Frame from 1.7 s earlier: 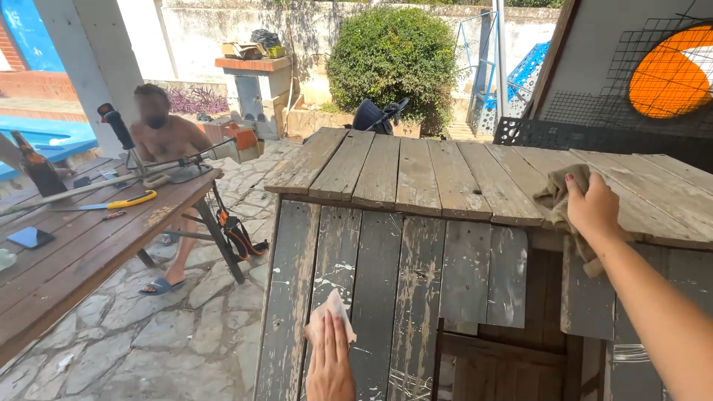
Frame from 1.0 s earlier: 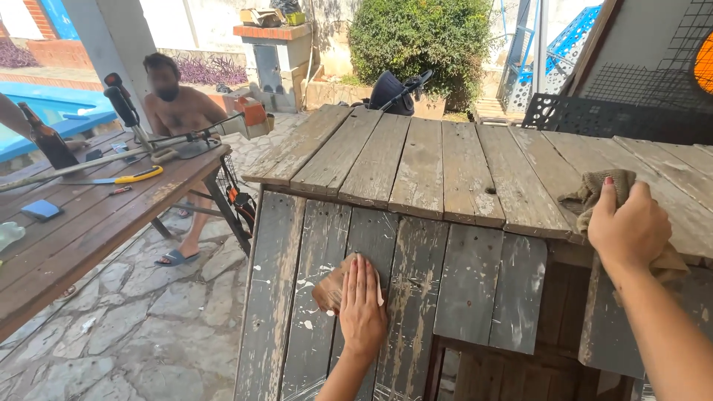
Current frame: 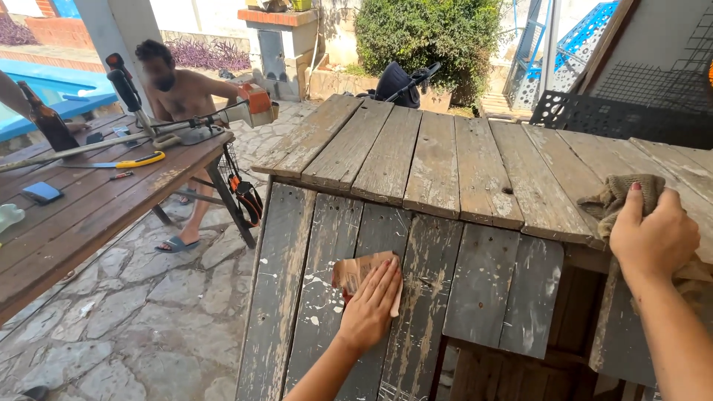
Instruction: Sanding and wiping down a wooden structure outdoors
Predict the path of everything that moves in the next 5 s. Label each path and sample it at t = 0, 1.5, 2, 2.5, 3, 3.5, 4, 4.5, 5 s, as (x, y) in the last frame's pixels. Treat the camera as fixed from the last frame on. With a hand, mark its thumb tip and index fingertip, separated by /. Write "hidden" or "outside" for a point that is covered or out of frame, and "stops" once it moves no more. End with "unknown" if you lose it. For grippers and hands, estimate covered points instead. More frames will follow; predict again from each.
red-backed sandpaper sheet: (365, 281) (439, 256) (404, 229) (406, 251) (413, 238) (430, 261) (414, 249) (374, 247) (364, 283)
left hand: (388, 297)/(398, 267) (457, 282)/(471, 253) (399, 251)/(398, 218) (438, 272)/(436, 239) (442, 265)/(448, 233) (450, 282)/(465, 254) (427, 274)/(443, 245) (392, 276)/(399, 245) (382, 301)/(388, 271)
right hand: (637, 188)/(648, 218) (635, 191)/(648, 212) (635, 191)/(655, 198) (637, 192)/(650, 207) (632, 192)/(646, 206) (634, 194)/(653, 201) (639, 193)/(646, 216) stops

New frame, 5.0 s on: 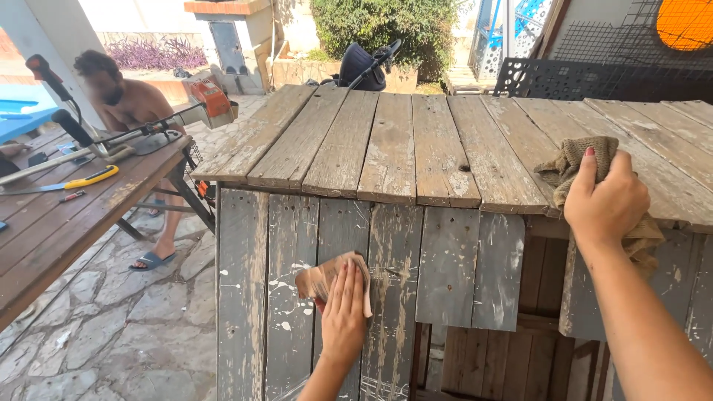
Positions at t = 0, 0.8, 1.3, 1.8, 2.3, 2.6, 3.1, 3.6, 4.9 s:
red-backed sandpaper sheet: (331, 281) (329, 323) (333, 326) (331, 313) (328, 337) (311, 281) (317, 313) (332, 320) (381, 330)
left hand: (353, 296)/(354, 266) (351, 334)/(356, 303) (354, 340)/(355, 308) (347, 331)/(356, 301) (360, 352)/(352, 315) (335, 304)/(337, 270) (340, 332)/(346, 302) (358, 332)/(358, 297) (393, 350)/(407, 314)

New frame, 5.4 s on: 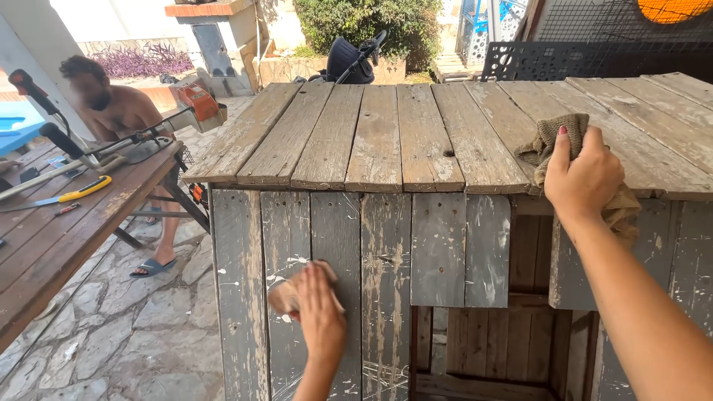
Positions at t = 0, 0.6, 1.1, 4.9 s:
red-backed sandpaper sheet: (301, 290) (333, 283) (316, 244) hidden
left hand: (324, 305)/(318, 272) (352, 289)/(344, 260) (332, 259)/(328, 223) unknown

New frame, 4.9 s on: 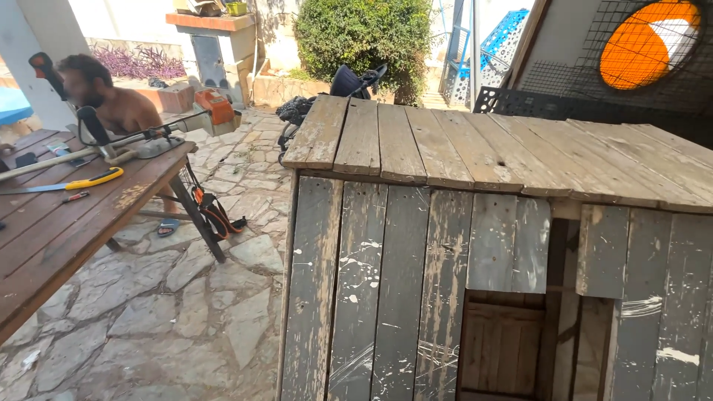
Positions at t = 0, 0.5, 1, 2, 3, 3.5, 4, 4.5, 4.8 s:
red-backed sandpaper sheet: hidden hidden (479, 352) (453, 212) (451, 243) (458, 211) (443, 273) (410, 212) (406, 238)

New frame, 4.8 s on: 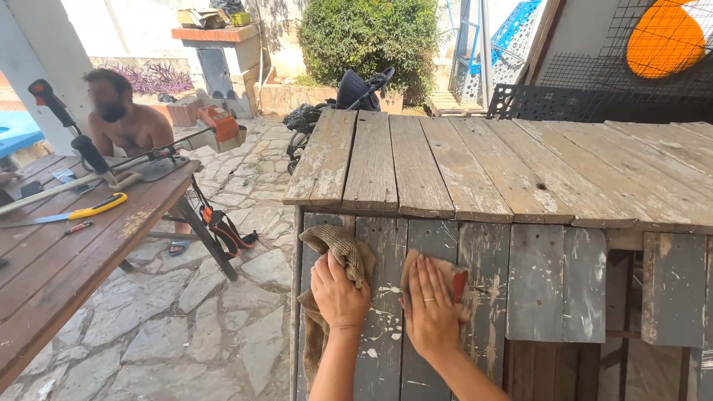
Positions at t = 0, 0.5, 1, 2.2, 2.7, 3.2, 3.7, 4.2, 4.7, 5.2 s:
red-backed sandpaper sheet: (436, 281) (435, 298) (430, 316) (425, 322) (423, 339) (424, 307) (421, 333) (430, 323) (434, 345) (440, 316)
right hand: (402, 300)/(411, 268) (399, 321)/(412, 286) (398, 342)/(408, 307) (400, 352)/(398, 318) (401, 359)/(395, 335) (402, 340)/(398, 307) (406, 368)/(394, 332) (413, 368)/(399, 328) (430, 368)/(403, 345) (429, 363)/(413, 327)

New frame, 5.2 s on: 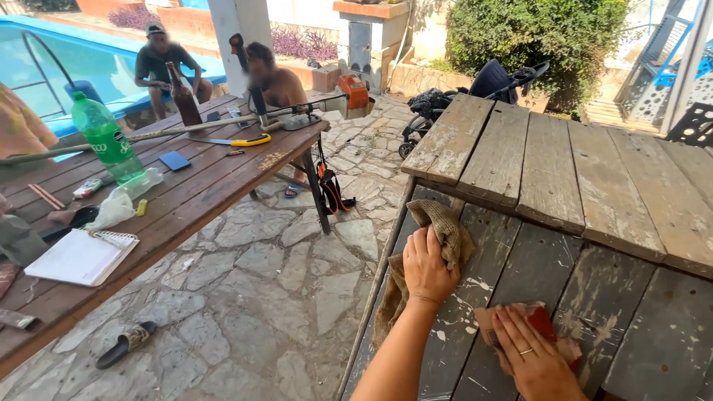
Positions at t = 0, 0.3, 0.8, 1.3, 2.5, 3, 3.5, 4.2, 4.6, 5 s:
red-backed sandpaper sheet: (524, 329) (508, 338) (522, 336) (517, 320) (560, 375) (591, 340) (640, 281) (641, 304) (614, 272) (609, 286)
right hand: (495, 369)/(490, 327) (488, 372)/(479, 336) (498, 373)/(488, 334) (517, 348)/(492, 321) (525, 376)/(544, 350) (550, 344)/(571, 327) (584, 267)/(589, 274) (635, 297)/(634, 314) (589, 266)/(595, 280) (578, 278)/(579, 294)

